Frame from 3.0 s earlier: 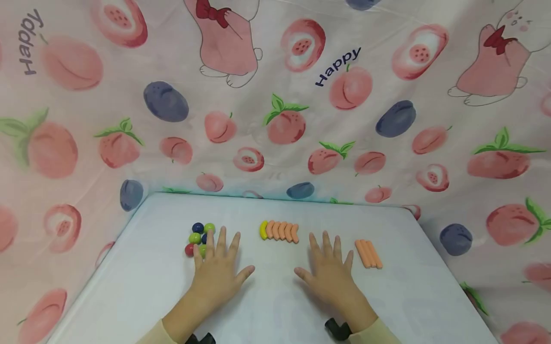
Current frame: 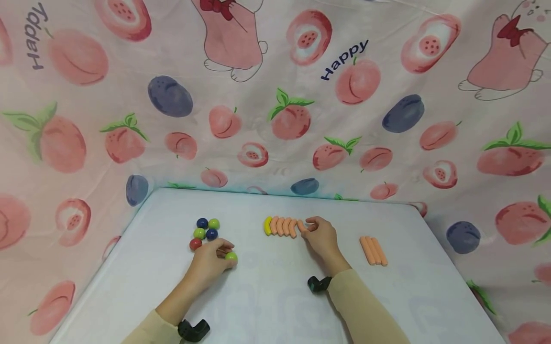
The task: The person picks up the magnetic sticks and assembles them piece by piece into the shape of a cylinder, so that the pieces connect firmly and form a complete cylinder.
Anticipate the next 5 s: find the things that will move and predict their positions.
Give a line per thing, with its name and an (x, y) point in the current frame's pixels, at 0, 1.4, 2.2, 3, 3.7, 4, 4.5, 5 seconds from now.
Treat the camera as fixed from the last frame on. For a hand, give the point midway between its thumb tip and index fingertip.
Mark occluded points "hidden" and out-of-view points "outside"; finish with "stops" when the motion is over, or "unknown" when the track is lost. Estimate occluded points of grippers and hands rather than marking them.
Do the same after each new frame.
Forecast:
green magnetic ball: (231, 257) (268, 267) (276, 270) (281, 273) stops
curved orange magnetic stick: (301, 227) (298, 244) (290, 257) (294, 260) stops
curved yellow magnetic stick: (267, 226) (267, 226) (267, 226) (267, 226) (268, 225) (265, 227) (261, 231) (255, 242)
left hand: (236, 255) (273, 266) (280, 270) (279, 263) (271, 227) (269, 228) (258, 230) (259, 236)
right hand: (305, 226) (296, 246) (288, 256) (293, 255) stops

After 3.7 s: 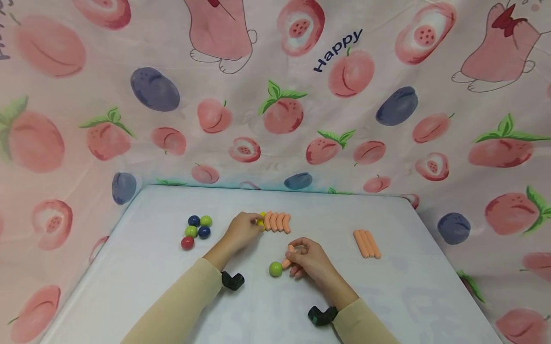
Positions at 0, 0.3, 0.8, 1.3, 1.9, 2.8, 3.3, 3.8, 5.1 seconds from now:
curved orange magnetic stick: (290, 256) (290, 256) (290, 256) (290, 256) (290, 256) (288, 256) (284, 254) (278, 250) (273, 246)
curved yellow magnetic stick: (262, 222) (259, 224) (254, 228) (248, 239) (259, 252) (260, 265) (259, 268) (257, 272) (257, 273)
left hand: (265, 223) (262, 224) (251, 227) (253, 233) (265, 250) (264, 259) (259, 263) (251, 266) (189, 241)
right hand: (288, 249) (287, 249) (287, 250) (287, 250) (288, 250) (286, 248) (282, 246) (275, 243) (273, 241)

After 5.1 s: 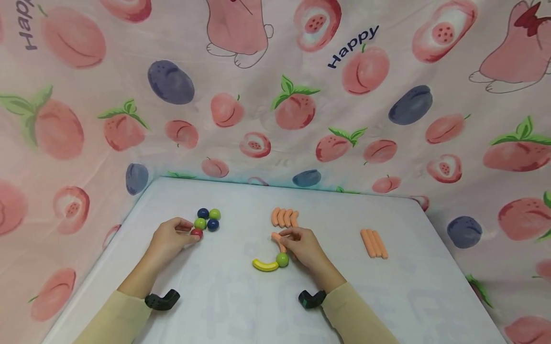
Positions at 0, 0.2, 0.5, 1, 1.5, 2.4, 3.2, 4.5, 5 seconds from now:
green magnetic ball: (283, 260) (283, 260) (283, 260) (283, 260) (283, 260) (283, 260) (283, 260) (291, 269) (294, 269)
curved orange magnetic stick: (281, 242) (281, 242) (280, 242) (281, 243) (280, 243) (280, 244) (281, 244) (292, 250) (295, 250)
curved yellow magnetic stick: (264, 267) (264, 267) (264, 267) (264, 267) (264, 267) (264, 267) (264, 267) (272, 273) (275, 273)
red magnetic ball: (197, 233) (197, 233) (198, 233) (227, 238) (252, 238) (267, 235) (267, 236) (279, 240) (281, 240)
left hand: (198, 233) (200, 233) (202, 234) (229, 238) (255, 238) (270, 234) (256, 232) (273, 220) (242, 223)
right hand: (281, 237) (281, 237) (280, 237) (280, 238) (280, 238) (280, 238) (280, 239) (291, 244) (293, 244)

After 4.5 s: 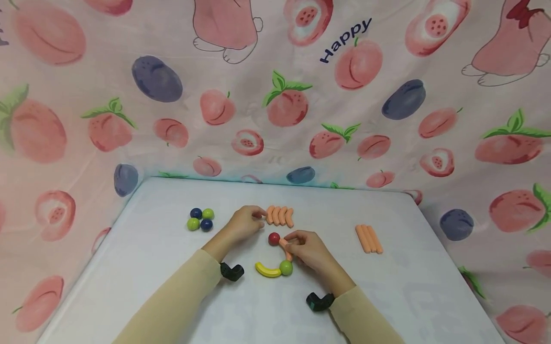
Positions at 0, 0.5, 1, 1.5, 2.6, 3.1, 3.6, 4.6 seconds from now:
dark blue magnetic ball: (207, 225) (206, 225) (206, 225) (216, 230) (249, 252) (254, 257) (256, 257) (259, 258)
left hand: (267, 219) (236, 223) (209, 225) (220, 229) (251, 252) (257, 256) stops
right hand: (286, 242) (288, 243) (290, 244) (291, 241) (280, 266) (279, 271) stops

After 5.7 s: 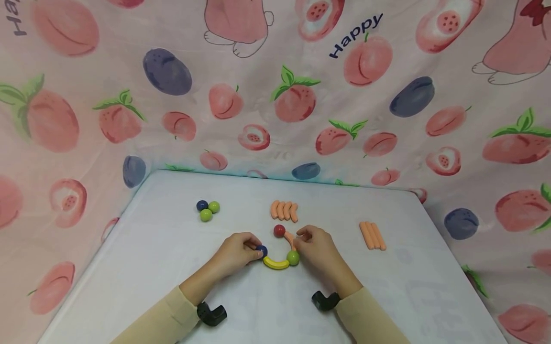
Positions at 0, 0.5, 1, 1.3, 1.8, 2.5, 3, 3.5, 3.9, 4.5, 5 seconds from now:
green magnetic ball: (293, 258) (294, 261) (296, 256) (297, 255) (304, 257) stops
curved yellow magnetic stick: (275, 265) (276, 267) (280, 266) (283, 266) (290, 269) stops
dark blue magnetic ball: (262, 251) (263, 252) (265, 255) (266, 259) (273, 261) stops
curved orange magnetic stick: (274, 209) (274, 209) (274, 209) (274, 209) (274, 209) (265, 208) (260, 216) (264, 232) (268, 239) (269, 243) (270, 243)
left hand: (264, 250) (265, 250) (266, 255) (267, 257) (268, 223) (269, 214) (262, 214) (267, 232) (271, 240) stops

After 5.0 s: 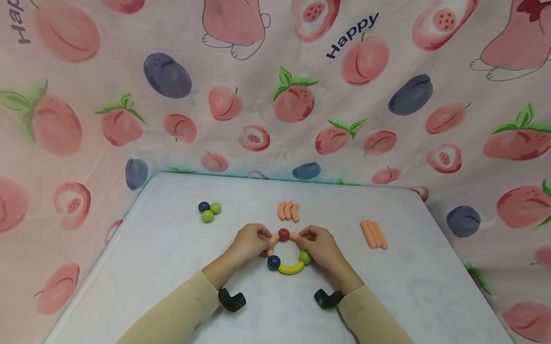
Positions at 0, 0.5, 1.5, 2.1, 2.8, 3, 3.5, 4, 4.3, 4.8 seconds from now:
green magnetic ball: (305, 257) (300, 260) (294, 264) stops
curved yellow magnetic stick: (292, 269) (283, 271) (276, 272) stops
dark blue magnetic ball: (274, 262) (266, 262) (260, 259) stops
straight orange magnetic stick: (381, 235) (381, 235) (379, 233) (378, 232) (356, 228) (343, 226) (310, 221) (289, 221) (284, 222) (281, 222)
straight orange magnetic stick: (375, 234) (375, 234) (375, 234) (375, 234) (356, 238) stops
straight orange magnetic stick: (368, 234) (368, 234) (368, 234) (368, 234) (347, 236) (343, 237) stops
right hand: (298, 238) (306, 237) (376, 230) (380, 232) (356, 226) (344, 221) (312, 218) (291, 222) (284, 224) (281, 224)

